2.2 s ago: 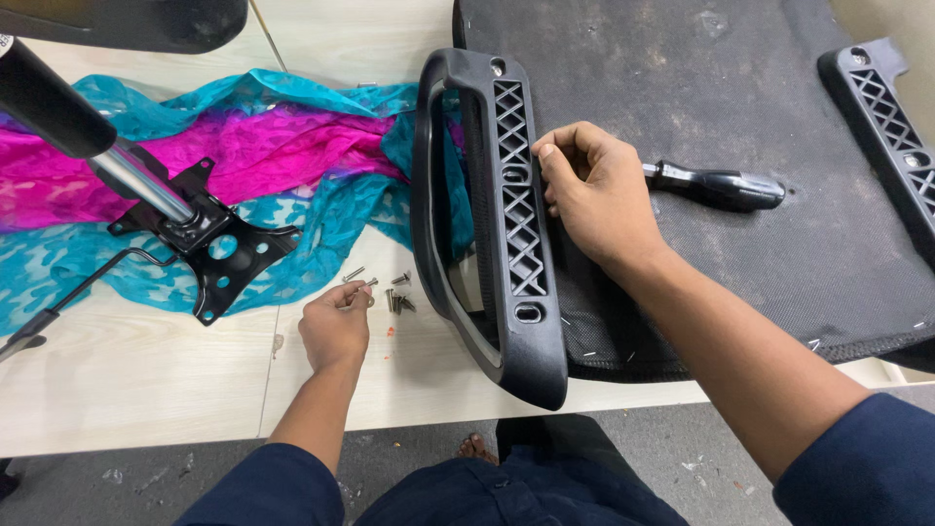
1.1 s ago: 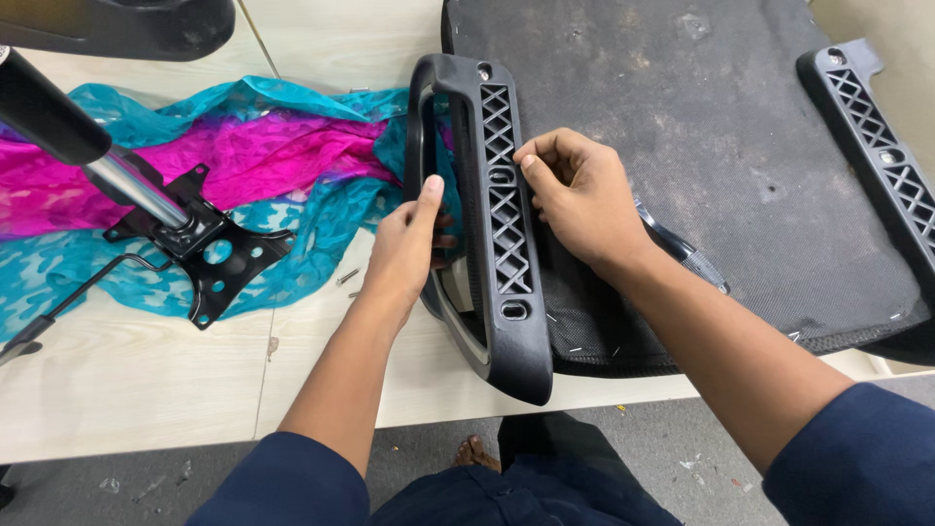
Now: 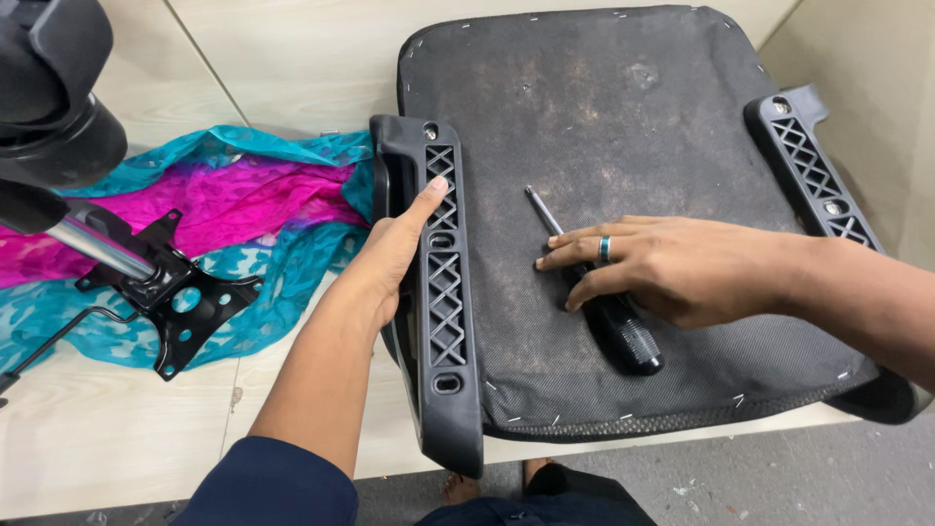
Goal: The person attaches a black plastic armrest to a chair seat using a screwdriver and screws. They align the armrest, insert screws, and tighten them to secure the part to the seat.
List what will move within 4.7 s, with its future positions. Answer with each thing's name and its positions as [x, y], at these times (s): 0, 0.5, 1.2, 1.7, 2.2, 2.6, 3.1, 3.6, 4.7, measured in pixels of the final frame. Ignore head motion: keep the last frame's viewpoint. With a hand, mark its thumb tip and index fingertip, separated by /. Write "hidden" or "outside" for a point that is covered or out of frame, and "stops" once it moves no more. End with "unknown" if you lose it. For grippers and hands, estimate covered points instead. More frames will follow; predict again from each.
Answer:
black-handled screwdriver: [596, 289] [593, 245] [544, 49] [493, 0] outside outside [570, 0] outside outside
black plastic armrest: [437, 281] [433, 276] [426, 266] [437, 265] [422, 264] [423, 266] [427, 268] stops
left hand: [442, 182]/[460, 225] [449, 175]/[459, 216] [461, 213]/[449, 249] [469, 213]/[454, 250] [461, 210]/[416, 257] [462, 208]/[415, 249] [460, 209]/[405, 254] stops
right hand: [637, 295]/[569, 306] [630, 316]/[587, 315] [491, 127]/[436, 37] [454, 30]/outside [455, 34]/outside [462, 47]/outside [457, 57]/outside [453, 13]/outside outside

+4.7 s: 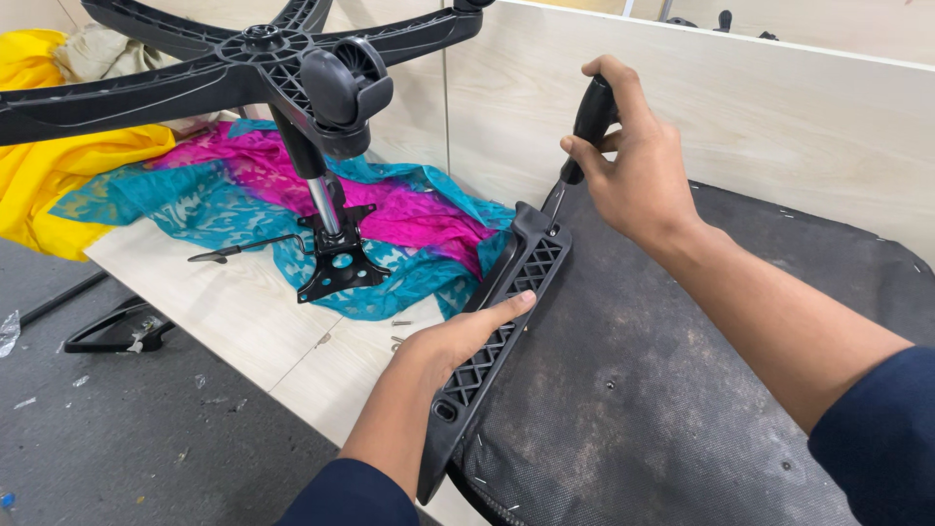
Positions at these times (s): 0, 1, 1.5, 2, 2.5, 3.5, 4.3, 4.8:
left hand: [532, 301]/[484, 317] [534, 302]/[483, 317] [536, 300]/[486, 317] [536, 300]/[489, 319] [532, 299]/[485, 321] [530, 297]/[482, 324] [541, 286]/[508, 315] [565, 251]/[519, 268]
right hand: [568, 140]/[592, 66] [556, 89]/[585, 88] [575, 85]/[628, 91] [575, 110]/[626, 121] [561, 144]/[575, 132] [578, 151]/[579, 139] [554, 125]/[615, 129] [575, 133]/[621, 142]

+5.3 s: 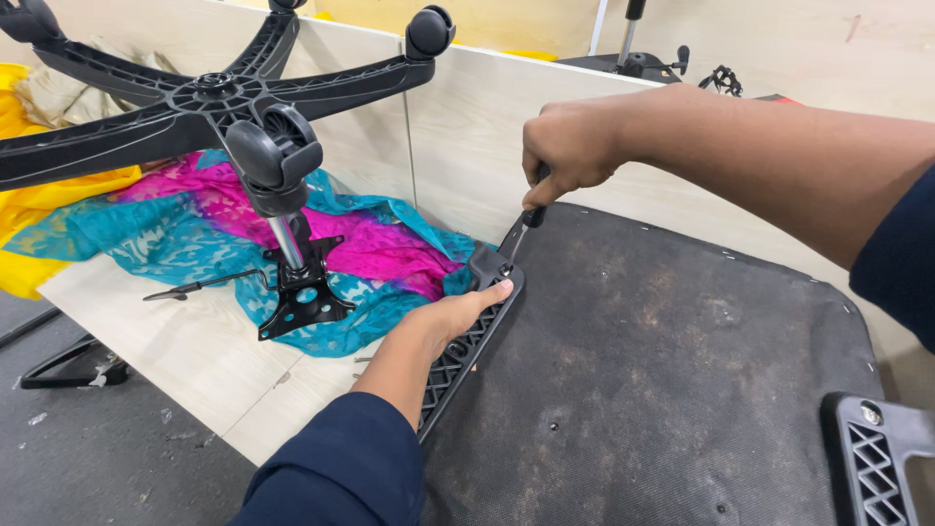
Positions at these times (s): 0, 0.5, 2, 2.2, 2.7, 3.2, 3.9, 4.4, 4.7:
black-handled screwdriver: [538, 205] [555, 211] [532, 206] [527, 198] [539, 199] [538, 204] [516, 206] [543, 201] [548, 203]
right hand: [533, 208]/[552, 193] [540, 192]/[597, 203] [523, 194]/[536, 174] [497, 147]/[517, 131] [523, 175]/[534, 144] [526, 159]/[550, 136] [499, 169]/[516, 140] [533, 158]/[560, 167] [547, 168]/[566, 166]

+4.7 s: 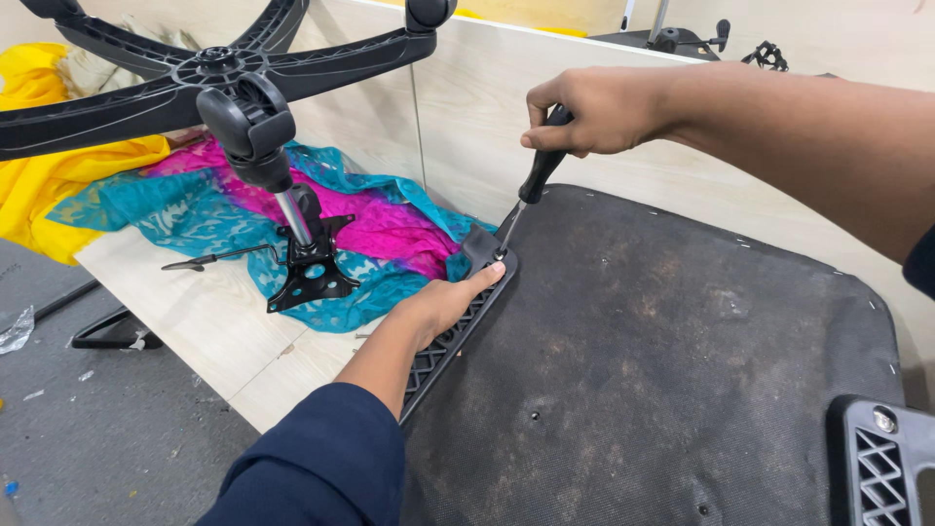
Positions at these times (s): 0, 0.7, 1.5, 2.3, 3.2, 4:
black-handled screwdriver: [535, 181] [533, 184] [538, 192] [517, 194] [523, 198] [508, 199]
right hand: [531, 144]/[556, 143] [522, 167]/[563, 166] [525, 172]/[564, 189] [520, 198]/[520, 184] [530, 195]/[538, 189] [512, 199]/[525, 191]

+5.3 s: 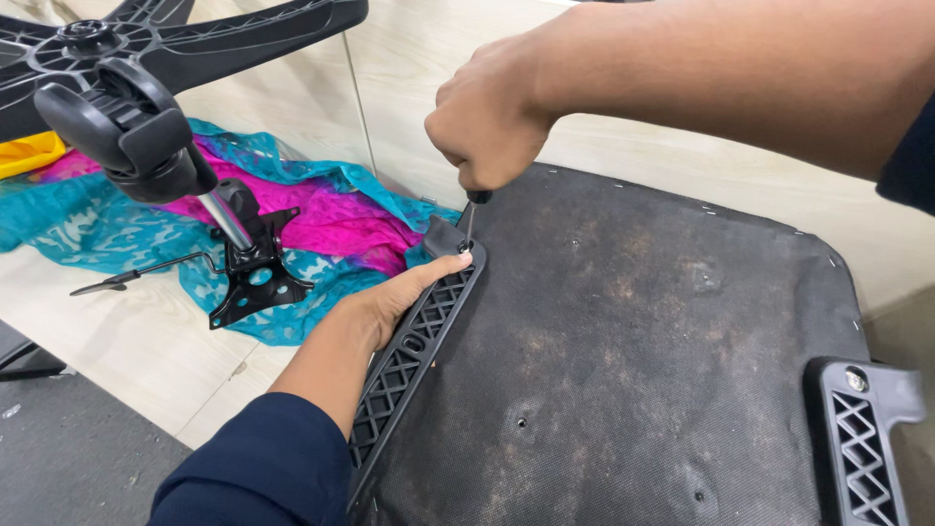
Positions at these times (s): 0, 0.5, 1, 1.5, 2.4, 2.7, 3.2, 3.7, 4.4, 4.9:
left hand: [468, 258]/[471, 301] [475, 259]/[474, 297] [475, 261]/[468, 289] [476, 265]/[473, 289] [475, 259]/[472, 283] [475, 257]/[473, 285] [478, 261]/[445, 268] [472, 262]/[468, 278] stops
right hand: [489, 164]/[521, 152] [482, 177]/[496, 179] [490, 173]/[502, 175] [481, 194]/[480, 174] [434, 132]/[459, 113] [449, 118]/[460, 76] [453, 130]/[483, 120] [470, 120]/[504, 116] [459, 126]/[478, 111] [461, 120]/[477, 102]

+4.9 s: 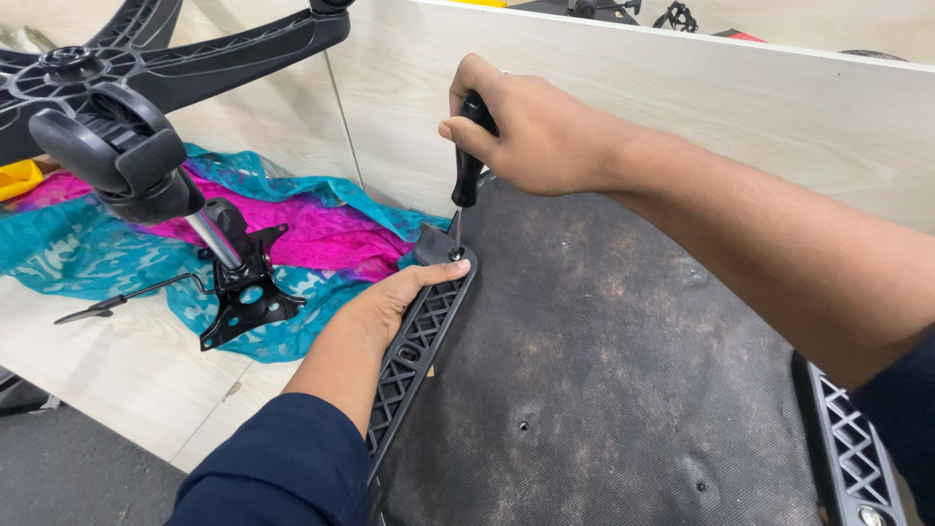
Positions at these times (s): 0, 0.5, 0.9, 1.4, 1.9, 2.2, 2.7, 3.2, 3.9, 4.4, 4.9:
right hand: [444, 126]/[458, 108] [439, 117]/[465, 111] [446, 122]/[491, 130] [429, 116]/[460, 96] [445, 122]/[462, 110] [438, 125]/[455, 111] [437, 114]/[462, 109] [434, 115]/[455, 107] [443, 127]/[461, 109] [429, 131]/[433, 103] [436, 119]/[458, 122]

